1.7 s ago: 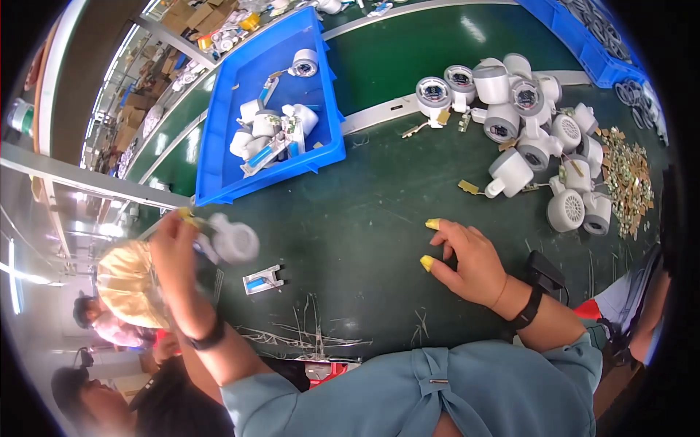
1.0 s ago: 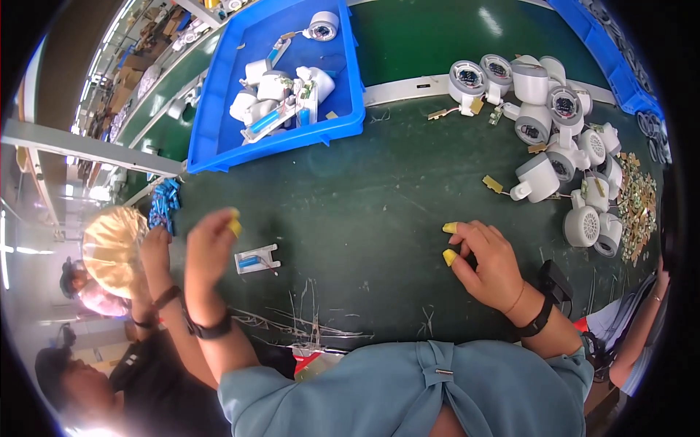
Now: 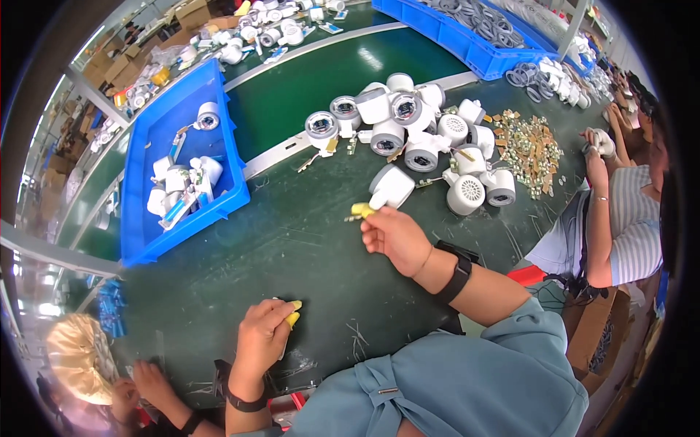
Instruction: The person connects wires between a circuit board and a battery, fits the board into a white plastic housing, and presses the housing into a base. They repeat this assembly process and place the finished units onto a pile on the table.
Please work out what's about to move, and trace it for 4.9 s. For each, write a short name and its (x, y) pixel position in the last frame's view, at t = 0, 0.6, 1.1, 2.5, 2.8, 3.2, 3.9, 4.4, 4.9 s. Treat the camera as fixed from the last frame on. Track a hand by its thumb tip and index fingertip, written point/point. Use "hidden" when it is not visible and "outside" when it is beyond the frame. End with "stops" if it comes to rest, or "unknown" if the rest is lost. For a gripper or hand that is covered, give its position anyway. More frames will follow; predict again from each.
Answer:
white fan head with circuit board: (392, 186) (330, 229) (332, 229) (331, 235) (331, 233) (331, 232) (331, 234) (336, 243) (346, 257)
white holder with blue battery: (283, 341) (304, 286) (315, 287) hidden (319, 286) (333, 326) (319, 309) (314, 281) (337, 290)
left hand: (284, 319)/(290, 307) (309, 301)/(317, 287) (326, 304)/(327, 290) (324, 297)/(331, 286) (336, 301)/(336, 287) (327, 299)/(329, 280) (330, 290)/(326, 273) (332, 301)/(328, 280) (351, 316)/(349, 297)
right hand: (367, 216)/(357, 215) (349, 274)/(328, 269) (348, 290)/(339, 291) (353, 293)/(350, 293) (354, 288)/(348, 285) (351, 291)/(347, 285) (369, 281)/(349, 267) (352, 262)/(343, 216) (363, 277)/(356, 231)

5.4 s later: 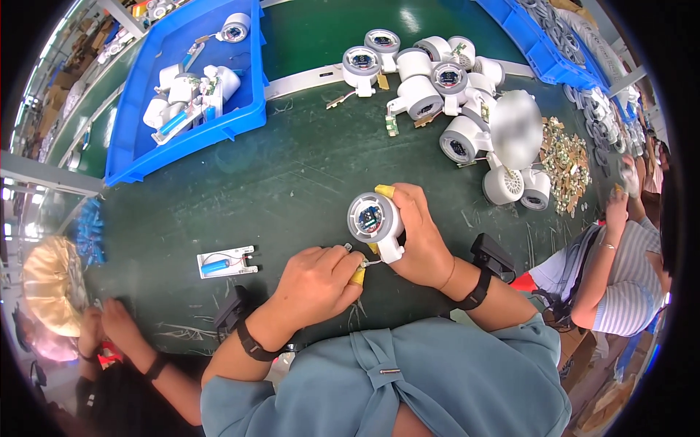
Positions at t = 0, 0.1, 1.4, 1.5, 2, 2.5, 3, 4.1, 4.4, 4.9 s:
white fan head with circuit board: (373, 219) (371, 216) (155, 204) stops
white fan head with circuit board: (420, 96) (420, 96) (361, 160) (348, 181) stops
white holder with blue battery: (347, 249) (348, 249) (152, 252) stops
white holder with blue battery: (225, 262) (225, 262) (246, 257) (256, 245) (302, 251) (307, 253) (291, 252) (297, 248) (302, 255) (303, 243)
left hand: (353, 280)/(357, 260) (349, 277)/(354, 258) (247, 260)/(250, 247) (265, 260)/(267, 248) (331, 261)/(337, 248) (337, 268)/(337, 253) (327, 264)/(333, 252) (333, 270)/(336, 257) (335, 271)/(339, 255) (333, 266)/(338, 247)
right hand: (376, 242)/(384, 190) (377, 242)/(384, 188) (366, 228)/(357, 235) (359, 249)/(349, 256) (358, 253)/(345, 257) (355, 259)/(345, 255) (356, 264)/(347, 270) (357, 267)/(352, 274) (358, 261)/(355, 267) (355, 263)/(358, 265)

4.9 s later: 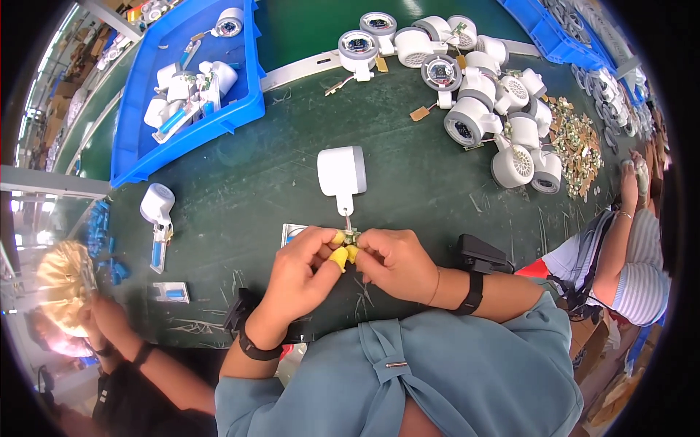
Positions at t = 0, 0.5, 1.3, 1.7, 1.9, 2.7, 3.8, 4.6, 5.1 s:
white fan head with circuit board: (341, 172) (344, 173) (352, 173) (340, 192) (274, 226) (169, 222) stops
white fan head with circuit board: (358, 49) (358, 49) (358, 49) (358, 49) (358, 49) (358, 49) (330, 189) stops
white holder with blue battery: (302, 234) (299, 235) (296, 224) (280, 233) (200, 221) (140, 233) stops
white holder with blue battery: (171, 292) (171, 292) (171, 292) (171, 292) (171, 292) (220, 279) (309, 273) (328, 284) (349, 243)
left hand: (336, 256)/(340, 236) (321, 251)/(322, 235) (305, 244)/(308, 224) (297, 253)/(295, 235) (230, 235)/(226, 223) (230, 296)/(211, 276) (294, 265)/(299, 252) (327, 259)/(337, 249) (343, 262)/(346, 249)
right hand: (359, 252)/(361, 254) (362, 248)/(362, 225) (344, 206)/(352, 151) (349, 224)/(350, 168) (351, 228)/(345, 186) (345, 98)/(348, 97) (382, 233)/(358, 223) (372, 253)/(359, 256) (372, 255)/(362, 262)

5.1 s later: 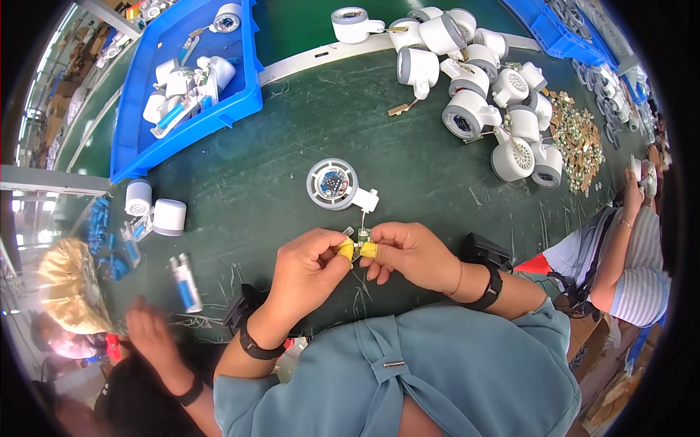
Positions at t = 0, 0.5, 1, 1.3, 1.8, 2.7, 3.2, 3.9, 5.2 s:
white fan head with circuit board: (331, 184) (331, 184) (329, 183) (330, 183) (328, 185) (331, 187) (334, 187) (335, 191) (108, 191)
white holder with blue battery: (348, 236) (345, 232) (345, 232) (341, 230) (332, 230) (328, 233) (336, 232) (321, 222) (107, 247)
left hand: (342, 256)/(345, 243) (341, 254)/(345, 242) (343, 257)/(346, 243) (342, 257)/(344, 245) (338, 257)/(335, 249) (345, 258)/(338, 253) (350, 264)/(347, 247) (334, 254)/(338, 236) (95, 204)/(95, 209)
right hand: (371, 249)/(361, 256) (371, 249)/(361, 253) (369, 250)/(367, 248) (369, 250)/(365, 245) (365, 254)/(361, 246) (365, 256)/(361, 247) (365, 256)/(359, 245) (345, 219)/(345, 162) (357, 190)/(356, 154)

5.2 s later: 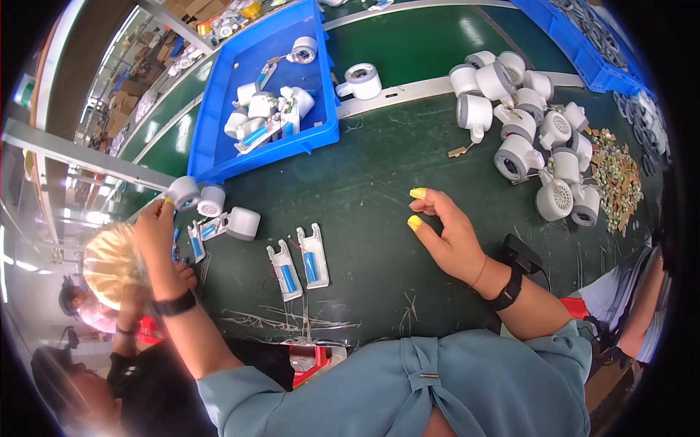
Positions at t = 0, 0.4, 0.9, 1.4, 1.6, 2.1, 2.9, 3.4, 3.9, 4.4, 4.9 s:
white fan head with circuit board: (362, 81) (362, 81) (370, 90) (428, 195) (431, 195) (429, 197) (426, 203) stops
white holder with blue battery: (174, 240) (197, 222) hidden hidden hidden hidden hidden hidden hidden hidden hidden
white holder with blue battery: (313, 258) (313, 258) (313, 258) (367, 283) (365, 284) (366, 285) (400, 293) (392, 293) (408, 287) stops
left hand: (170, 201)/(167, 205) (186, 196)/(174, 199) (282, 253)/(279, 238) (352, 284)/(348, 261) (338, 270)/(332, 254) (350, 265)/(352, 258) (394, 275)/(402, 266) (395, 271)/(402, 267) (395, 276)/(402, 261) (394, 280)/(400, 261) (399, 269)/(398, 245)
right hand: (416, 222)/(417, 190) (376, 127)/(381, 89) (372, 108)/(377, 80) (457, 229)/(432, 219) (453, 260)/(440, 248) (434, 254)/(412, 251) (427, 272)/(415, 277) (419, 275)/(413, 281) (417, 273)/(416, 271) (420, 276)/(415, 271) (431, 234)/(443, 180)

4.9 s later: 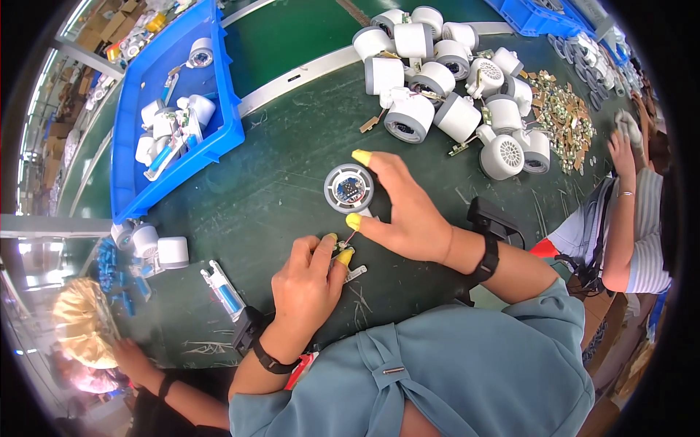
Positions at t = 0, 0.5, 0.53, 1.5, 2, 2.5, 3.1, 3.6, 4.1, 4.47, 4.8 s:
white fan head with circuit board: (349, 188) (345, 183) (346, 184) (342, 189) (342, 189) (342, 190) (339, 195) stops
left hand: (338, 261)/(330, 236) (328, 255)/(325, 234) (328, 255)/(325, 235) (329, 259)/(325, 239) (329, 261)/(325, 241) (327, 257)/(327, 239) (325, 267)/(321, 248) stops
right hand: (362, 217)/(362, 156) (345, 212)/(356, 158) (345, 212)/(356, 158) (343, 218)/(353, 164) (344, 219)/(352, 164) (343, 218)/(351, 162) (342, 222)/(348, 166) (342, 225)/(346, 169) unknown

